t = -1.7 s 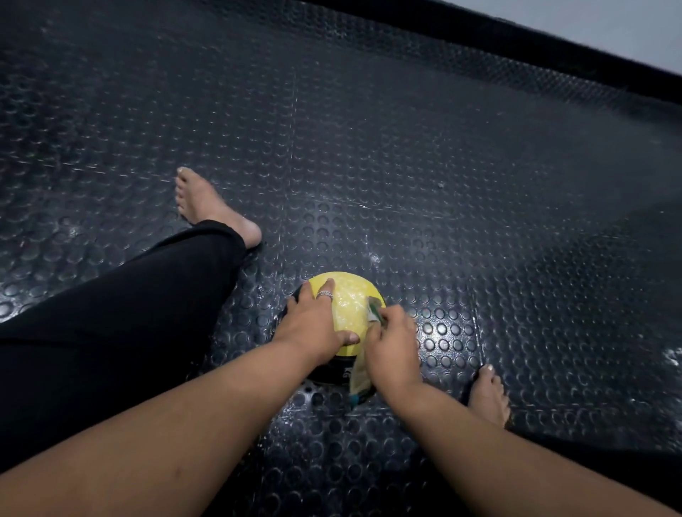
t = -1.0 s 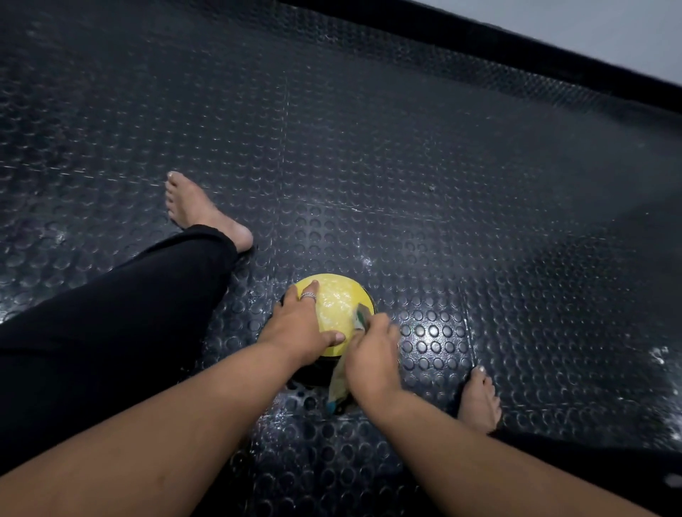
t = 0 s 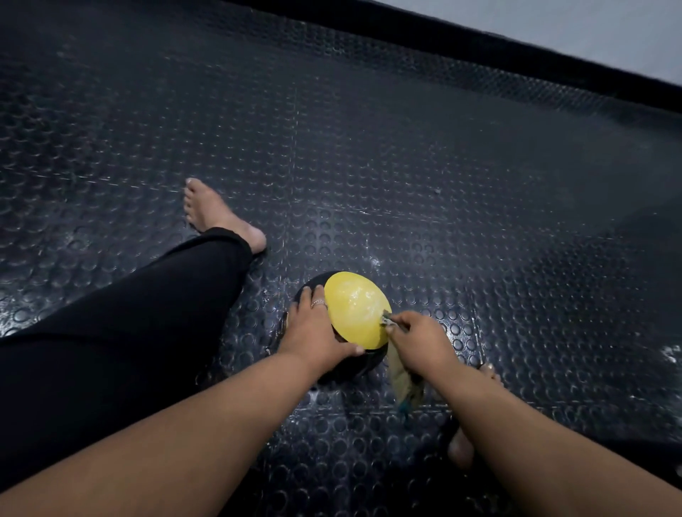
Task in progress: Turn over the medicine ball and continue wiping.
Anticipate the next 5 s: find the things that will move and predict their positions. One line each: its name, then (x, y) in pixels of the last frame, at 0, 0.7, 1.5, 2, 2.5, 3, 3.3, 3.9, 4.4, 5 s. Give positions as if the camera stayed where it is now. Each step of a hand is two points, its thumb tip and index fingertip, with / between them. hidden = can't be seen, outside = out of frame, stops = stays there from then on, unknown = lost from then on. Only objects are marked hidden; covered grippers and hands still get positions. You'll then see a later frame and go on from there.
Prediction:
khaki wiping cloth: (400, 368) (372, 292) (364, 324) (347, 299) (345, 300) (352, 295) (351, 290) (371, 349) (373, 329) (389, 329)
left hand: (360, 344)/(316, 282) (359, 355)/(333, 280) (349, 360)/(326, 284) (349, 350)/(325, 277) (355, 354)/(334, 283) (353, 356)/(336, 278) (351, 357)/(328, 279) (359, 359)/(348, 277) (357, 344)/(331, 269) (360, 348)/(338, 271)
right hand: (389, 322)/(387, 317) (383, 291)/(364, 276) (369, 290)/(356, 282) (357, 297)/(339, 287) (358, 292)/(336, 276) (366, 293)/(343, 278) (367, 288)/(342, 277) (371, 302)/(365, 288) (376, 293)/(362, 283) (395, 289)/(382, 292)

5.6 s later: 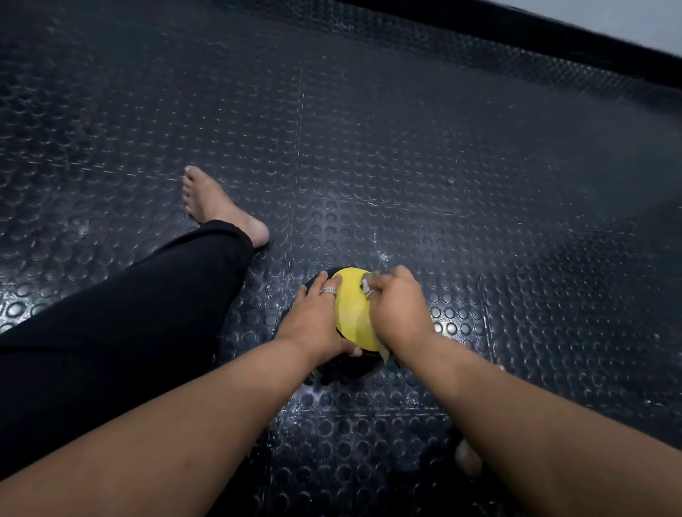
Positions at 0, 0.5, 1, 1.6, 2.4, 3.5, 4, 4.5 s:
yellow and black medicine ball: (343, 321) (344, 320) (344, 315) (345, 319) (351, 320) (332, 340) stops
khaki wiping cloth: (374, 325) (353, 302) (352, 305) (351, 313) (381, 317) (399, 379) (368, 355) (366, 320)
left hand: (360, 352)/(336, 270) (358, 348)/(334, 269) (353, 330)/(313, 264) (356, 336)/(318, 270) (373, 347)/(339, 270) (337, 358)/(304, 288) stops
right hand: (380, 290)/(364, 278) (357, 305)/(348, 295) (356, 317)/(350, 306) (359, 339)/(347, 326) (390, 325)/(375, 321) (404, 332)/(402, 317) (363, 311)/(367, 305) (372, 315)/(367, 314)

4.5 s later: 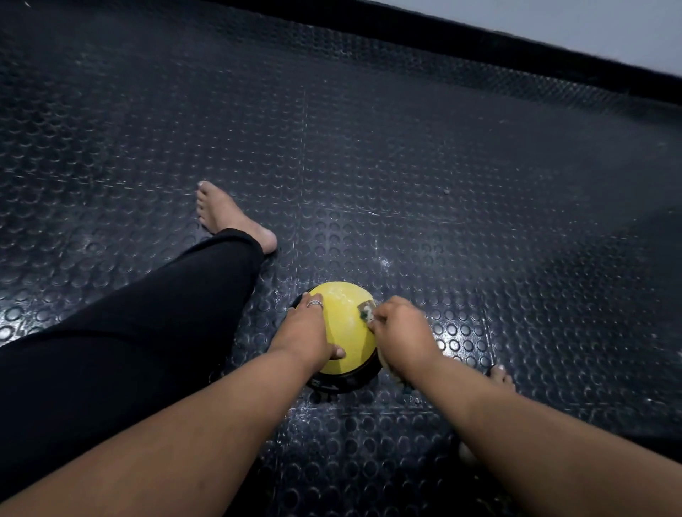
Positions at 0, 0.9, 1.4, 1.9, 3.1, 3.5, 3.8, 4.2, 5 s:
yellow and black medicine ball: (337, 336) (339, 335) (340, 336) (340, 336) (339, 345) (327, 338) (332, 341) (342, 347) (350, 333)
khaki wiping cloth: (369, 317) (356, 319) (345, 340) (344, 335) (382, 376) (367, 356) (375, 363) (383, 350) (391, 345)
left hand: (344, 350)/(315, 288) (346, 348)/(317, 288) (346, 347)/(318, 288) (347, 339)/(321, 286) (331, 357)/(326, 304) (278, 220)/(215, 197) unknown
right hand: (374, 312)/(370, 312) (359, 325)/(353, 319) (353, 364)/(343, 352) (353, 348)/(344, 341) (381, 347)/(359, 323) (382, 361)/(359, 332) (397, 367)/(364, 341) (395, 349)/(376, 338) (379, 317)/(380, 293)

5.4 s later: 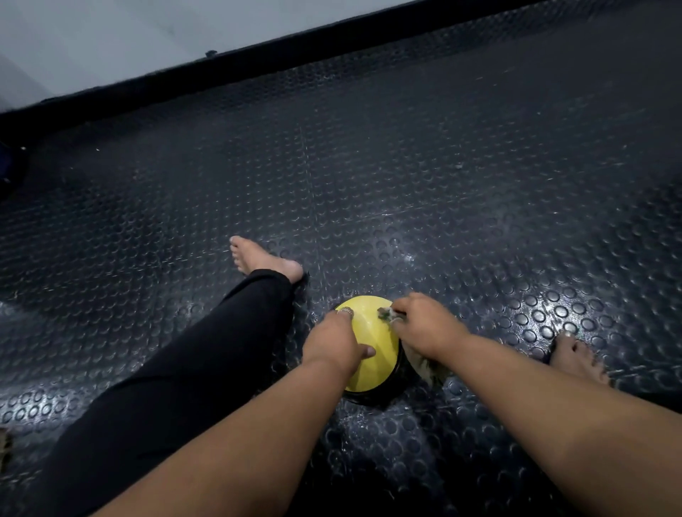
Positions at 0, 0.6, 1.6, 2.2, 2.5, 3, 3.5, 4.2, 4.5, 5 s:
khaki wiping cloth: (418, 357) (408, 370) (409, 363) (395, 343) (412, 358) (386, 330) (390, 348) (400, 351) (406, 362) (424, 358)
left hand: (371, 348)/(344, 312) (379, 358)/(357, 320) (376, 354)/(361, 311) (370, 350)/(363, 314) (376, 350)/(366, 308) (368, 336)/(365, 310) (368, 348)/(359, 304) (368, 334)/(370, 309) (378, 345)/(367, 311) (383, 354)/(357, 302)
right hand: (396, 318)/(390, 314) (390, 327)/(389, 321) (396, 316)/(396, 319) (389, 314)/(392, 319) (395, 311)/(397, 315) (385, 308)/(388, 314) (380, 316)/(383, 319) (390, 305)/(393, 312) (388, 316)/(389, 322) (407, 320)/(415, 324)

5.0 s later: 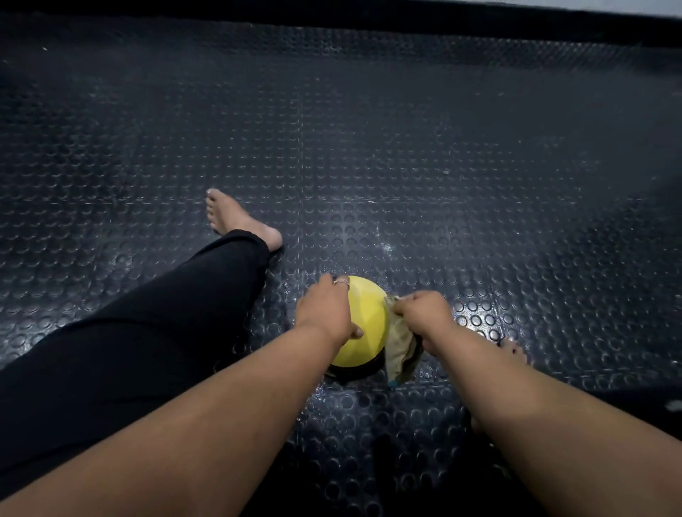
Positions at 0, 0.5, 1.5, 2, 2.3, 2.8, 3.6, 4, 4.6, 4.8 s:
khaki wiping cloth: (399, 341) (356, 307) (384, 329) (383, 331) (386, 329) (388, 332) (413, 329) (369, 327) (378, 332) (360, 306)
left hand: (364, 332)/(344, 279) (367, 345)/(328, 283) (371, 347)/(337, 283) (374, 348)/(343, 283) (374, 349)/(343, 283) (370, 354)/(342, 285) (371, 353)/(344, 285) (362, 355)/(336, 288) (368, 351)/(344, 287) (368, 349)/(347, 286)
right hand: (390, 304)/(395, 309) (361, 303)/(357, 301) (379, 288)/(383, 299) (381, 285)/(381, 293) (376, 287)/(377, 294) (374, 286)/(378, 298) (399, 289)/(401, 297) (357, 293)/(361, 289) (382, 296)/(369, 287) (367, 304)/(357, 297)

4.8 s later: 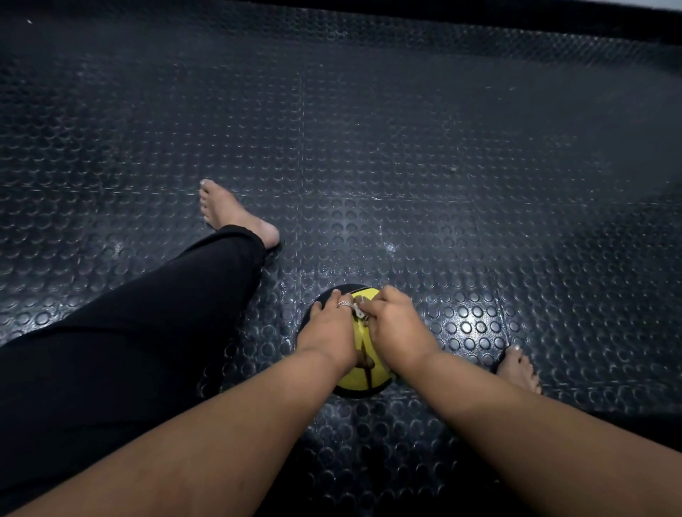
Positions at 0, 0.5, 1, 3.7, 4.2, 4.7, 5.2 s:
yellow and black medicine ball: (352, 340) (353, 337) (350, 335) (353, 328) (349, 333) (349, 328) (347, 325)
khaki wiping cloth: (361, 312) (370, 303) (375, 298) (359, 309) (361, 301) (359, 301) (360, 310)
left hand: (369, 360)/(348, 290) (371, 354)/(347, 292) (370, 355)/(343, 286) (351, 259)/(289, 222) (221, 160)/(206, 172) (333, 332)/(336, 291) (338, 332)/(323, 289)
right hand: (370, 312)/(359, 303) (383, 303)/(369, 298) (386, 296)/(372, 289) (370, 338)/(358, 282) (375, 305)/(355, 293) (374, 302)/(354, 290) (369, 310)/(359, 301)

